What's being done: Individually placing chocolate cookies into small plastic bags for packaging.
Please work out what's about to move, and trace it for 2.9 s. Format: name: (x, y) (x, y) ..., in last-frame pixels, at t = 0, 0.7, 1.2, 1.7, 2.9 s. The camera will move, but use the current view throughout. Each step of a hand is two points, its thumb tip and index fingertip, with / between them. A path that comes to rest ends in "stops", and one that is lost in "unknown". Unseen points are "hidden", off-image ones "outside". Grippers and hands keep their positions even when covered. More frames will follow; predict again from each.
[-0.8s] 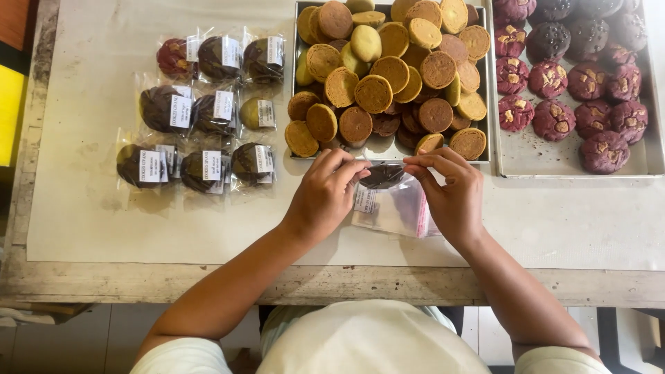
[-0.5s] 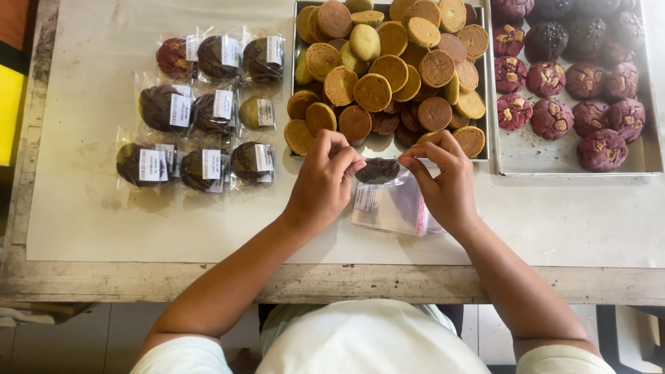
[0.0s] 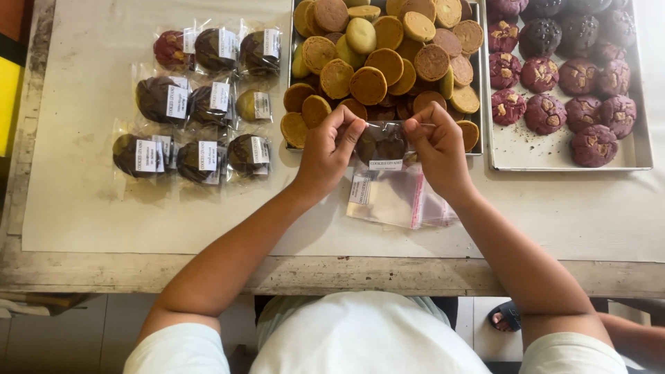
dark chocolate cookie in clear plastic bag: (382, 145) (391, 151) (384, 161) (384, 159) (382, 150)
left hand: (362, 122)/(363, 133) (372, 148)/(373, 142) (379, 163)/(372, 125) (376, 149)/(368, 125) (373, 154)/(376, 141)
right hand: (410, 121)/(410, 127) (418, 127)/(417, 132) (408, 141)/(407, 144) (407, 140)/(399, 122) (391, 160)/(390, 136)

